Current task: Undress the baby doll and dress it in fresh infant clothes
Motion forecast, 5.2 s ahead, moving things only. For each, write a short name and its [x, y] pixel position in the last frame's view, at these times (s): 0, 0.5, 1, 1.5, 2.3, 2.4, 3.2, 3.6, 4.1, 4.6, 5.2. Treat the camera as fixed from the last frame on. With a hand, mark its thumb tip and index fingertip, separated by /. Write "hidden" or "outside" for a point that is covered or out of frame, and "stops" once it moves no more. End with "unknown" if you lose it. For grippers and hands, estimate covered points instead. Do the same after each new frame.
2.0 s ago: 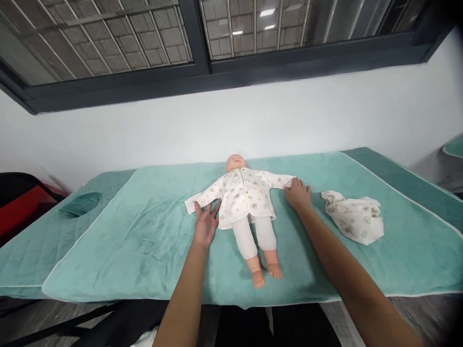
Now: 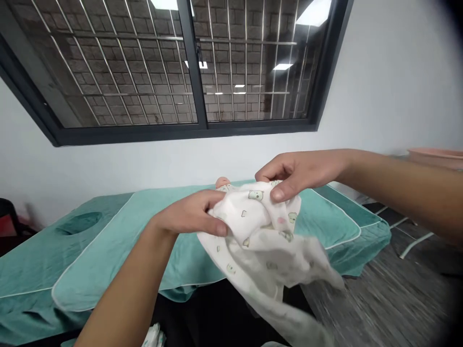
white patterned baby pants: [262, 241] [238, 212] [253, 220] [225, 222] [240, 232] [239, 233] [244, 255] [245, 257] [245, 244] stops
left hand: [228, 236]/[234, 224] [230, 169]/[221, 166] [226, 190]/[227, 176] [233, 188]/[233, 187] [242, 208]/[238, 205] [244, 210]/[241, 208] [245, 228]/[245, 230] [252, 230]/[252, 227] [248, 214]/[247, 214] [241, 217]/[242, 214] [242, 219]/[242, 218]
right hand: [273, 202]/[272, 206] [232, 202]/[227, 197] [246, 168]/[229, 175] [242, 198]/[233, 204] [260, 191]/[244, 207] [257, 190]/[243, 207] [252, 232]/[253, 235] [255, 232]/[259, 235] [253, 213]/[257, 217] [252, 211]/[251, 210] [255, 198]/[255, 202]

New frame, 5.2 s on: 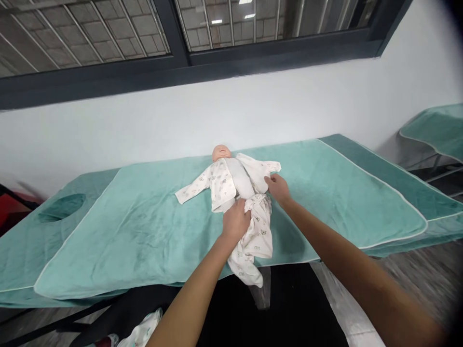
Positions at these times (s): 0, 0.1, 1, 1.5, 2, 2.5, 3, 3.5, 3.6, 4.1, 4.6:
white patterned baby pants: [253, 233] [253, 233] [240, 229] [238, 237] [233, 230] [243, 232] [242, 227] [240, 233] [240, 232] [244, 232] [247, 242]
left hand: [247, 210]/[247, 207] [247, 209]/[247, 207] [226, 195]/[226, 196] [207, 199]/[206, 196] [216, 201]/[216, 208] [242, 219]/[244, 206] [233, 207]/[231, 203] [231, 196]/[234, 199] [232, 199]/[237, 202] [237, 205]/[236, 200] [232, 231]/[229, 223]
right hand: [266, 177]/[266, 183] [272, 183]/[273, 181] [260, 206]/[261, 203] [229, 213]/[234, 208] [231, 199]/[241, 199] [233, 200]/[244, 197] [246, 205]/[243, 204] [239, 220]/[236, 219] [238, 216]/[234, 212] [238, 218]/[233, 214] [231, 226]/[236, 224]

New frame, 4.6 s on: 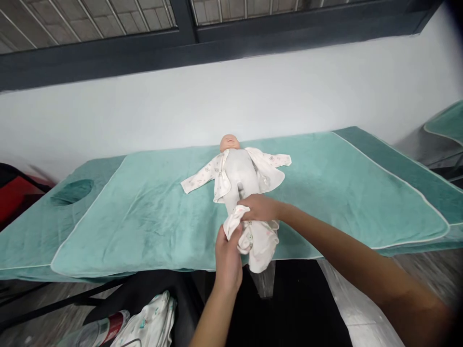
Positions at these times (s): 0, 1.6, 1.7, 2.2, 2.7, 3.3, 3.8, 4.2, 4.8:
white patterned baby pants: [255, 236] [250, 230] [249, 230] [247, 228] [246, 222] [245, 221] [247, 220] [243, 221] [248, 225]
right hand: [239, 219]/[243, 217] [244, 201]/[242, 198] [245, 200]/[242, 196] [256, 204]/[263, 206] [249, 178]/[248, 179] [251, 183]/[255, 183] [258, 191]/[258, 188] [257, 191]/[258, 189] [255, 193]/[258, 192]

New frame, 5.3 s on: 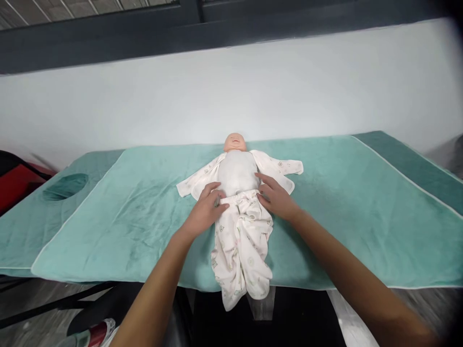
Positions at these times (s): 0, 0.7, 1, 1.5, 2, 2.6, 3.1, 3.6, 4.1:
white patterned baby pants: [242, 241] [241, 228] [240, 228] [241, 229] [241, 230] [239, 229] [238, 227] [239, 228] [237, 223]
left hand: [226, 205]/[226, 199] [221, 177]/[220, 181] [218, 189]/[219, 190] [216, 190]/[214, 188] [217, 192]/[216, 192] [215, 186]/[215, 180] [224, 191]/[225, 181] [215, 184]/[215, 178] [220, 170]/[216, 172]
right hand: [259, 195]/[258, 196] [254, 173]/[257, 174] [258, 187]/[260, 186] [254, 184]/[263, 183] [253, 184]/[259, 185] [255, 180]/[258, 176] [250, 184]/[245, 179] [255, 179]/[254, 176] [255, 166]/[252, 169]

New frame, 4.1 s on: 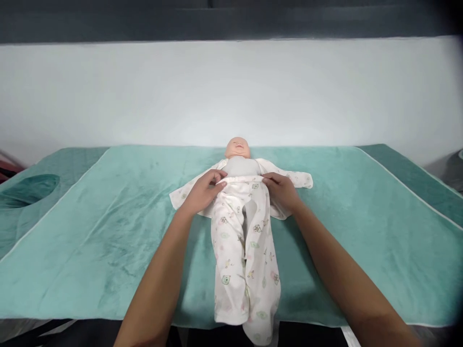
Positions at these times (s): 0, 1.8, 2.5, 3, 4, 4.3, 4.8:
white patterned baby pants: [244, 248] [240, 236] [233, 232] [231, 230] [239, 249] [240, 241] [239, 242]
left hand: [225, 182]/[219, 184] [219, 178]/[222, 180] [223, 170]/[220, 175] [210, 174]/[215, 168] [217, 334]/[224, 318] [220, 319]/[225, 299] [213, 218]/[218, 208]
right hand: [265, 179]/[261, 182] [258, 182]/[260, 178] [244, 166]/[249, 168] [256, 169]/[256, 168] [274, 343]/outside [264, 340]/[264, 339] [262, 215]/[253, 207]

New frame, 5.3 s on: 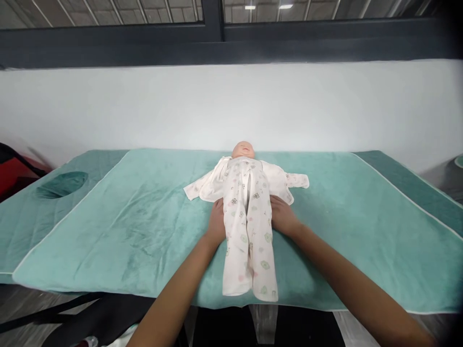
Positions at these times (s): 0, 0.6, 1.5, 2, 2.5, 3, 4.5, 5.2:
white patterned baby pants: [248, 227] [249, 226] [252, 251] [252, 251] [252, 251] [252, 251] [252, 253] [252, 257]
white patterned baby shirt: [245, 179] [245, 179] [248, 184] [248, 191] stops
left hand: [236, 210]/[240, 202] [225, 220]/[230, 222] [208, 181]/[207, 185] [236, 195]/[233, 194] [221, 224]/[225, 213] [192, 197]/[182, 192] [248, 298]/[255, 282] [226, 202]/[231, 203]
right hand: [261, 211]/[257, 214] [268, 214]/[265, 213] [290, 178]/[288, 183] [264, 181]/[265, 186] [271, 223]/[274, 212] [305, 186]/[309, 185] [269, 300]/[268, 293] [269, 204]/[272, 208]

